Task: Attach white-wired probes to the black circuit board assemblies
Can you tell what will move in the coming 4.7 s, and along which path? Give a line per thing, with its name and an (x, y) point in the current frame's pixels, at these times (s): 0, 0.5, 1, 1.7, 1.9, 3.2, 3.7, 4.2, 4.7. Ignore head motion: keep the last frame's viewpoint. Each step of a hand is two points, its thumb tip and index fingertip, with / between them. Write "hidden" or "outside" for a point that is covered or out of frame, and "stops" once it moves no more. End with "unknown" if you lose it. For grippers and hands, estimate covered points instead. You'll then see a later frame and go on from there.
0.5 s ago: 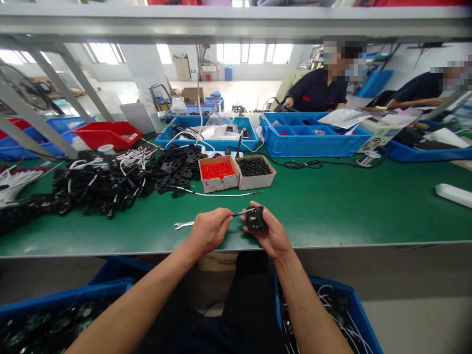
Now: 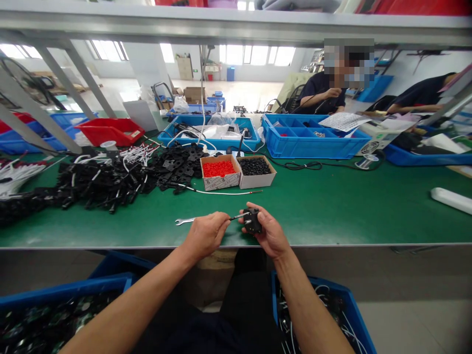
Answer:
black circuit board assembly: (251, 222) (231, 249) (225, 235) (217, 240) (218, 245) (263, 209) (264, 206) (260, 209) (252, 212)
black tweezers: (235, 217) (225, 253) (224, 233) (217, 240) (218, 245) (231, 218) (224, 209) stops
white-wired probe: (220, 193) (220, 193) (220, 193) (220, 193) (220, 193) (220, 193) (207, 196) (203, 204) (197, 204)
left hand: (228, 223)/(228, 223) (221, 252)/(221, 271) (214, 238)/(211, 251) (206, 247)/(203, 261) (207, 249)/(212, 267) (229, 212)/(230, 199) (239, 190)/(238, 192) (233, 204)/(236, 203) (230, 206)/(231, 206)
right hand: (257, 213)/(248, 205) (236, 259)/(227, 235) (222, 239)/(218, 220) (216, 249)/(212, 228) (222, 254)/(214, 232) (272, 202)/(266, 197) (275, 201)/(269, 196) (267, 202)/(262, 196) (255, 206)/(252, 198)

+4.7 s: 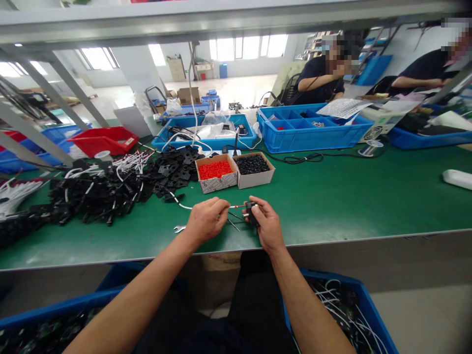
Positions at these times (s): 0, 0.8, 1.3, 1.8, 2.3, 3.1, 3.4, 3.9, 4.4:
black circuit board assembly: (251, 213) (220, 228) (221, 230) (224, 226) (231, 219) (235, 215) (229, 219) (227, 221) (227, 224)
white-wired probe: (195, 208) (177, 221) (176, 221) (191, 227) (197, 217) (203, 204) (202, 209) (180, 224) (177, 228)
left hand: (227, 209)/(229, 209) (207, 228)/(208, 232) (206, 228)/(207, 233) (174, 211)/(181, 205) (172, 203)/(176, 200) (170, 205)/(175, 202) (188, 213)/(193, 210) (220, 217)/(218, 221) (218, 219)/(217, 225)
right hand: (253, 208)/(250, 198) (214, 234)/(215, 218) (212, 233)/(213, 219) (220, 225)/(220, 213) (231, 215)/(232, 204) (236, 210)/(238, 201) (228, 216)/(229, 204) (229, 217)/(228, 207) (227, 220)/(225, 209)

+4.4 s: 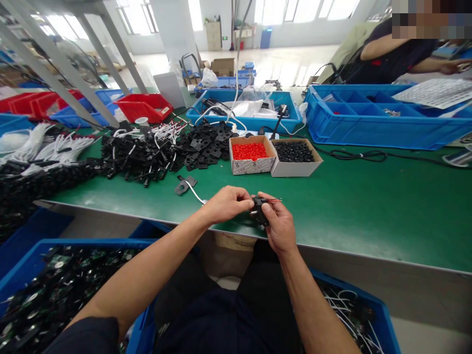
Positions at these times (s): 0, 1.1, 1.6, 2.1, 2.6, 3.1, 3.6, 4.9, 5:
white-wired probe: (204, 203) (204, 203) (203, 200) (204, 198) (206, 199) (211, 200) (212, 200) (221, 213) (224, 217)
left hand: (254, 203)/(250, 209) (247, 206)/(245, 209) (245, 207)/(247, 208) (246, 208)/(247, 214) (248, 208)/(251, 206) (245, 208)/(243, 210) (243, 210)/(243, 212) (219, 207)/(223, 208) (225, 211)/(227, 214)
right hand: (263, 206)/(259, 194) (256, 210)/(253, 197) (255, 211)/(252, 198) (255, 212)/(252, 198) (256, 209)/(254, 196) (252, 212)/(252, 198) (250, 216)/(252, 200) (264, 204)/(258, 192) (266, 202)/(258, 191)

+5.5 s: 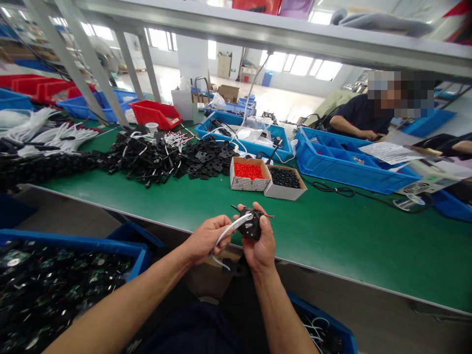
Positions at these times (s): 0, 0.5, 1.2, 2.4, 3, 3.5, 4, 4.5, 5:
black circuit board assembly: (251, 224) (250, 227) (248, 227) (246, 224) (248, 235) (245, 237) (240, 238) (242, 249) (244, 246)
small silver wrench: (232, 228) (229, 236) (228, 241) (228, 224) (221, 219) (231, 236) (227, 236) (225, 240) (230, 243)
white-wired probe: (222, 237) (224, 243) (226, 243) (230, 226) (219, 231) (225, 247) (224, 244) (220, 260) (222, 257)
left hand: (237, 226)/(230, 231) (235, 230)/(231, 240) (237, 235)/(232, 243) (228, 230)/(235, 228) (213, 227)/(220, 220) (230, 233)/(224, 245) (225, 235)/(219, 248) (221, 241)/(211, 243) (222, 240)/(215, 253)
right hand: (261, 216)/(254, 205) (260, 218)/(250, 208) (259, 219)/(251, 208) (246, 219)/(245, 209) (253, 220)/(243, 215) (253, 223)/(240, 216) (248, 224)/(234, 217) (235, 238)/(225, 234) (250, 232)/(236, 227)

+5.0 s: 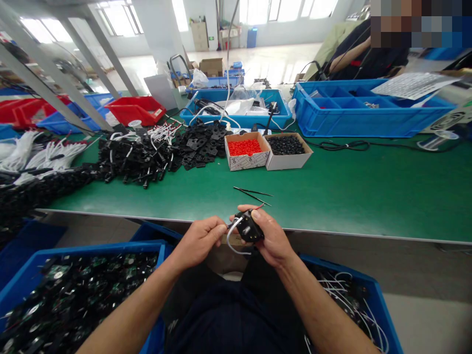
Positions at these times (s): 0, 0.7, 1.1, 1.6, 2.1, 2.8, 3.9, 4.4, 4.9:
black circuit board assembly: (249, 226) (245, 224) (244, 226) (252, 229) (246, 226) (243, 235) (267, 248) outside outside
small silver wrench: (229, 227) (234, 231) (231, 229) (227, 220) (232, 226) (228, 228) (209, 200) (209, 200) hidden
white-wired probe: (229, 241) (234, 238) (230, 236) (232, 238) (232, 232) (230, 239) (247, 247) (340, 270) outside
left hand: (225, 225)/(221, 238) (235, 226)/(237, 241) (231, 226)/(229, 241) (225, 223)/(221, 232) (234, 225)/(233, 239) (227, 230)/(219, 239) (243, 252)/(246, 255) (271, 273)/(270, 268) (319, 322)/(328, 319)
right hand: (252, 211)/(239, 208) (253, 215)/(241, 206) (251, 218)/(238, 208) (252, 217)/(242, 214) (256, 208)/(238, 205) (244, 217)/(229, 218) (254, 251)/(253, 227) outside/(446, 273) outside

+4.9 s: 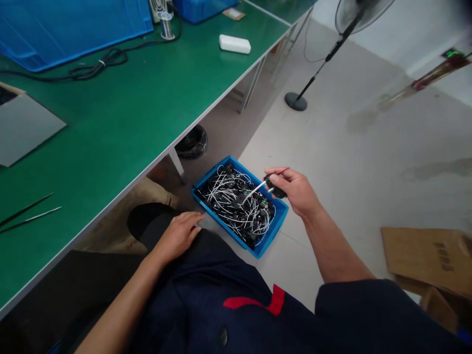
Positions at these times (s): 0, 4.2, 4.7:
right hand: (269, 178)/(265, 173) outside outside

